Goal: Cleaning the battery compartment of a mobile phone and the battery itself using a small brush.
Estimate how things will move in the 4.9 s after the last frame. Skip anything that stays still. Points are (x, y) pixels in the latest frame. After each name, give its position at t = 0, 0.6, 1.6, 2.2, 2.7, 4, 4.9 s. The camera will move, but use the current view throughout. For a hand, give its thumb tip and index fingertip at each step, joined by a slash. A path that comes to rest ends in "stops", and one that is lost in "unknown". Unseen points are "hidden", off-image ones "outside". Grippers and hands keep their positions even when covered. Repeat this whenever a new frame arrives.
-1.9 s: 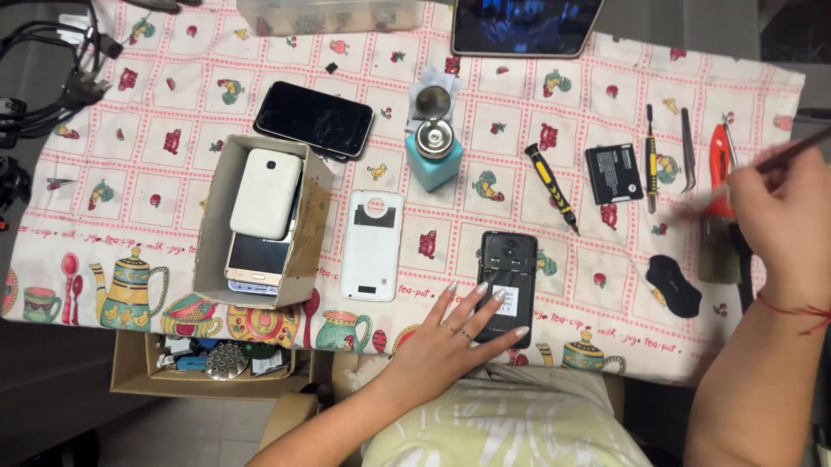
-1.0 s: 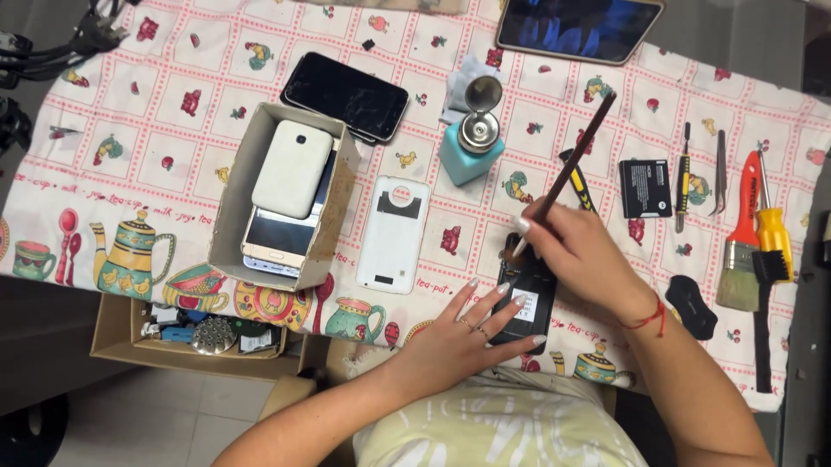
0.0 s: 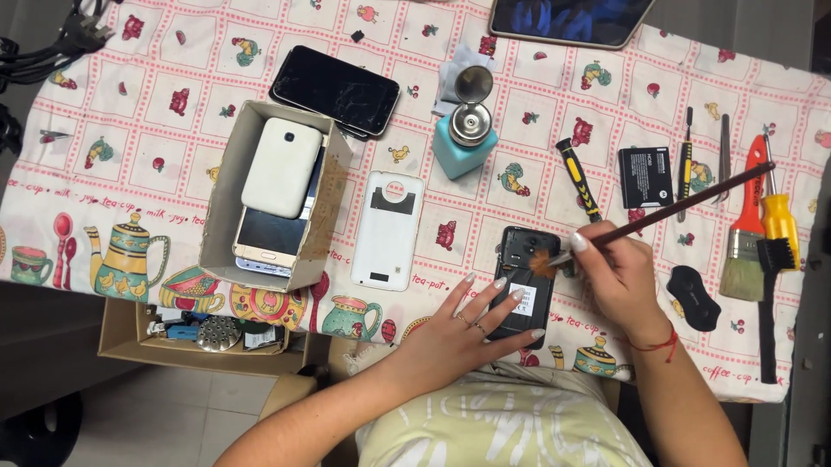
long thin brush with dark red handle: (652, 217) (691, 246) (610, 266) (633, 348) (634, 379) (594, 321) (602, 284)
left hand: (497, 341)/(535, 334) (497, 339)/(537, 334) (501, 352)/(541, 345) (516, 357)/(540, 349) (512, 364)/(524, 352) (503, 360)/(519, 344) (503, 358)/(521, 342)
right hand: (579, 237)/(574, 251) (603, 223)/(601, 226) (563, 294)/(567, 311) (550, 342)/(543, 341) (545, 358)/(539, 359) (539, 286)/(535, 282) (540, 308)/(536, 307)

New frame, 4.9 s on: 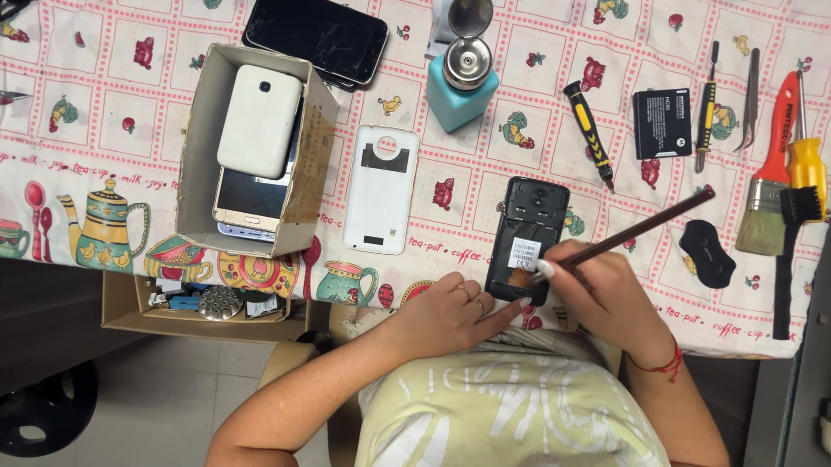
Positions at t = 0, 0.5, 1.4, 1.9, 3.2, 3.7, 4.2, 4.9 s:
long thin brush with dark red handle: (613, 239) (646, 259) (653, 307) (635, 279) (651, 262) (655, 254) (689, 240) (697, 239)
right hand: (546, 267)/(540, 266) (573, 240)/(572, 234) (571, 269)/(559, 258) (545, 278)/(532, 276) (568, 255)/(570, 263) (552, 262)/(543, 266) (590, 246)/(580, 259) (605, 249)/(592, 265)

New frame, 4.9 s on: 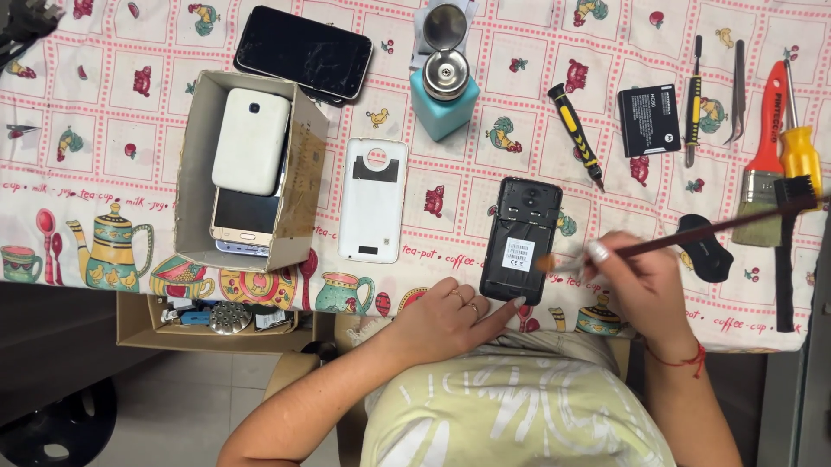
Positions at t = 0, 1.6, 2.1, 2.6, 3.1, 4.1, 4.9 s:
long thin brush with dark red handle: (684, 235) hidden outside outside outside outside outside
left hand: (498, 313)/(517, 301) (507, 321)/(522, 294) (512, 313)/(521, 288) stops

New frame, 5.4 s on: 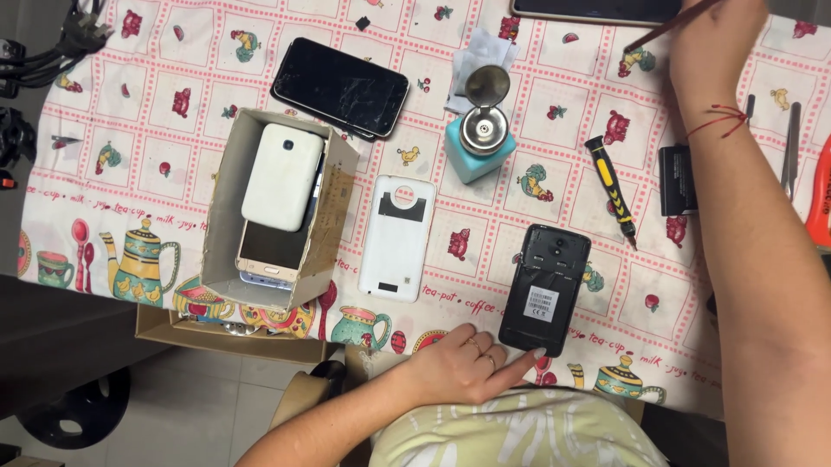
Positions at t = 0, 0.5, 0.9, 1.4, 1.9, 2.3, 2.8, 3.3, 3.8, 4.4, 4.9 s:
long thin brush with dark red handle: (701, 8) (744, 51) (651, 74) (663, 91) (790, 231) outside (741, 326) (744, 306) (757, 317) (696, 341) (748, 330)
phone back cover, white inside and gold outside: (397, 239) (397, 239) (397, 239) (402, 240) (468, 279) (591, 196) (583, 200) (595, 228) (588, 213) (586, 199) (592, 216)
left hand: (528, 371)/(539, 350) (526, 384)/(537, 357) (519, 388)/(520, 365) (432, 286)/(393, 236) (462, 292)/(457, 278) (560, 209)/(594, 181) (550, 182)/(606, 191) (577, 209)/(628, 243) (568, 198)/(619, 221) (568, 209)/(596, 171) (577, 219)/(601, 183)
right hand: outside/(710, 15) (712, 31)/(664, 57) (513, 111)/(521, 122) (534, 109)/(535, 127) (733, 206)/(710, 217) (791, 300)/(768, 268) (618, 272)/(606, 266) (674, 233)/(669, 226) (657, 243)/(648, 239) (613, 273)/(604, 272) (696, 238)/(686, 236)

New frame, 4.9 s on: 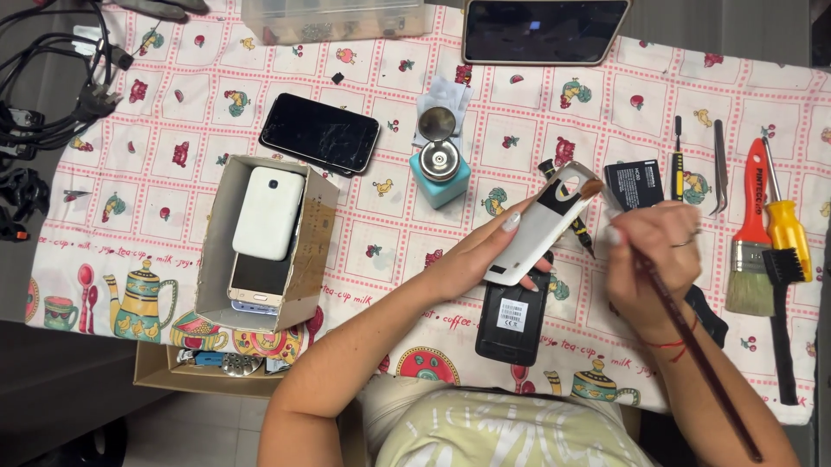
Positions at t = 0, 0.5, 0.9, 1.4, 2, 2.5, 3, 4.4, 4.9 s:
long thin brush with dark red handle: (669, 309) (648, 311) (638, 316) (647, 323) (644, 341) (656, 331) (686, 318) (669, 303) (619, 338)
phone back cover, white inside and gold outside: (541, 224) (540, 227) (542, 246) (550, 233) (536, 223) (534, 219) (541, 229) (544, 242) (541, 234)
left hand: (515, 224)/(543, 194) (515, 221)/(547, 196) (527, 233)/(555, 222) (511, 219)/(541, 216) (506, 215)/(536, 215) (502, 215)/(536, 208) (514, 222)/(549, 226) (519, 231)/(556, 243) (511, 229)/(543, 229)
right hand: (616, 232)/(611, 232) (603, 236)/(600, 231) (591, 246)/(588, 235) (532, 300)/(517, 297) (549, 288)/(538, 281) (567, 269)/(558, 272) (620, 228)/(618, 238) (608, 236)/(609, 222) (552, 293)/(544, 281)

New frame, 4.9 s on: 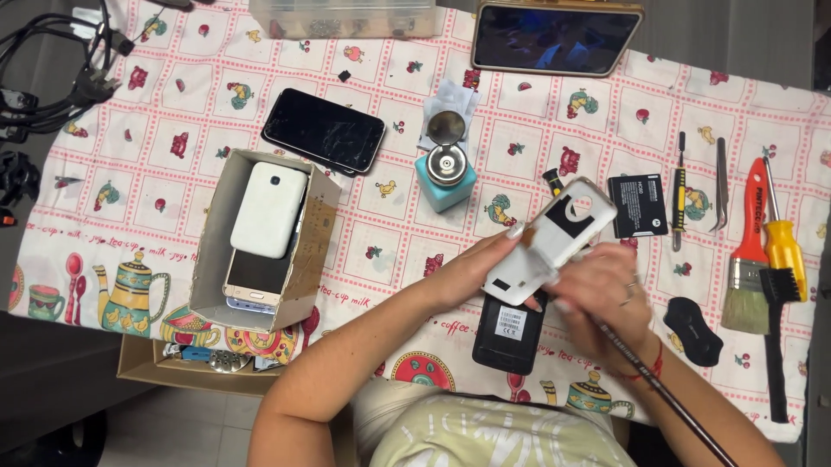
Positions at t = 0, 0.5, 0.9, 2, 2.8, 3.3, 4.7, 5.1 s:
long thin brush with dark red handle: (623, 350) (669, 330) (710, 313) (700, 316) (682, 298) (715, 289) (709, 285) (691, 313)
phone back cover, white inside and gold outside: (548, 243) (540, 224) (540, 229) (540, 244) (540, 266) (551, 268) (540, 253) (541, 258)
left hand: (516, 235)/(547, 236) (517, 227)/(544, 226) (518, 243)/(551, 215) (548, 274)/(565, 240) (533, 290)/(557, 247) (540, 294)/(563, 269) (535, 273)/(551, 240) (536, 279)/(556, 238)
right hand: (556, 302)/(549, 289) (561, 283)/(551, 291) (649, 239)/(636, 236) (620, 251)/(608, 249) (593, 269)/(580, 258) (653, 244)/(642, 243) (648, 245)/(632, 247) (613, 256)/(599, 250)

